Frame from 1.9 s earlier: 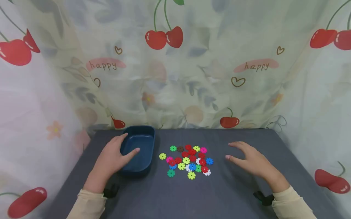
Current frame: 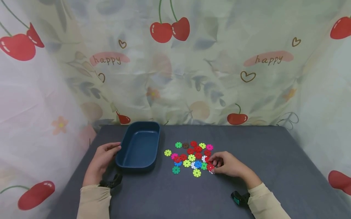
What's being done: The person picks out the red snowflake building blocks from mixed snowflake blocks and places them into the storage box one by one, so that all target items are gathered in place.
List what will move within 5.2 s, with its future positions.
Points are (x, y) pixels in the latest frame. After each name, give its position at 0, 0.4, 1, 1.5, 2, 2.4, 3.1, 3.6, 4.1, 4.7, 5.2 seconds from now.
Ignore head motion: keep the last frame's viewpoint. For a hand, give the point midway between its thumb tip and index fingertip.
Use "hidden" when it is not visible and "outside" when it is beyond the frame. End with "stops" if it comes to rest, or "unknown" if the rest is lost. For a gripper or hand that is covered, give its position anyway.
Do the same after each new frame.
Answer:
red snowflake block: (211, 167) (211, 168) (211, 167) (204, 157) (162, 151) (150, 152) (149, 163) stops
right hand: (210, 165) (210, 166) (209, 166) (199, 154) (163, 147) (149, 148) (166, 146) (185, 151) (204, 155) (206, 160) (207, 159)

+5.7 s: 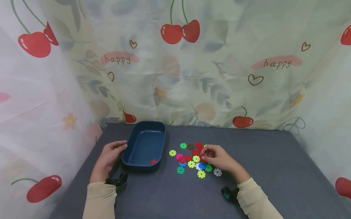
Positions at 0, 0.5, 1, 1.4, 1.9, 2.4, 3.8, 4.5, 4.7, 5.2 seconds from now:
red snowflake block: (203, 156) (180, 154) (158, 154) (150, 160) stops
red snowflake block: (212, 155) (212, 155) (212, 155) (212, 155) (212, 155) (212, 155) (212, 155) (214, 154) (214, 152) (210, 143)
right hand: (201, 156) (178, 151) (158, 150) (157, 149) (172, 148) (187, 149) (209, 153) (210, 154) (210, 152) (206, 142)

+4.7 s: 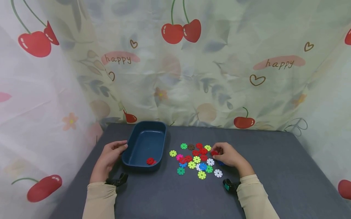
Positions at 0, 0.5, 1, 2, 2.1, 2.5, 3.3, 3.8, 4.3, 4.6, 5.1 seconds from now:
red snowflake block: (215, 153) (211, 144) (184, 141) (155, 160) stops
red snowflake block: (203, 151) (203, 151) (203, 151) (203, 151) (203, 151) (203, 151) (203, 151) (204, 151) (204, 151) (202, 147) (175, 144)
right hand: (211, 153) (207, 143) (181, 141) (169, 144) (173, 143) (194, 143) (202, 148) (202, 149) (203, 149) (199, 145) (175, 143)

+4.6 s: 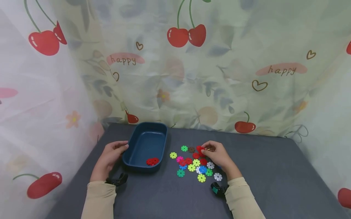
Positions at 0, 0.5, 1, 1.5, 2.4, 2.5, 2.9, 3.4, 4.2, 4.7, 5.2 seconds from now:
red snowflake block: (202, 150) (176, 146) (157, 152) stops
red snowflake block: (203, 162) (203, 162) (203, 162) (203, 162) (203, 162) (203, 162) (203, 162) (204, 162) (204, 159) (204, 153) (186, 152)
right hand: (200, 148) (176, 144) (159, 148) (175, 146) (202, 156) (202, 157) (202, 159) (202, 160) (203, 157) (201, 151) (186, 148)

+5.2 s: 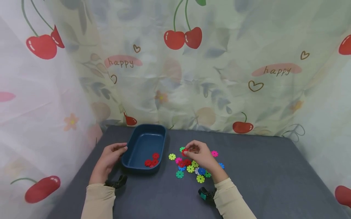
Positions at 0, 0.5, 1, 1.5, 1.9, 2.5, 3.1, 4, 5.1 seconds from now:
red snowflake block: (185, 153) (162, 151) (156, 160) stops
red snowflake block: (201, 155) (201, 155) (201, 155) (201, 155) (201, 155) (201, 155) (202, 154) (183, 150) (156, 158)
right hand: (184, 149) (163, 148) (159, 151) (177, 147) (193, 148) (199, 151) (199, 154) (182, 148) (165, 150)

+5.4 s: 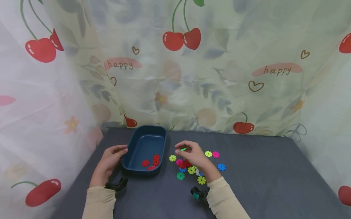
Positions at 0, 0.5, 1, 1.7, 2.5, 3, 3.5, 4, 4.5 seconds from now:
red snowflake block: (195, 158) (195, 158) (195, 158) (195, 158) (192, 154) (176, 157) (164, 161) (151, 162) (151, 162)
right hand: (176, 148) (191, 148) (194, 153) (194, 156) (188, 153) (173, 155) (163, 159) (162, 159) (176, 153)

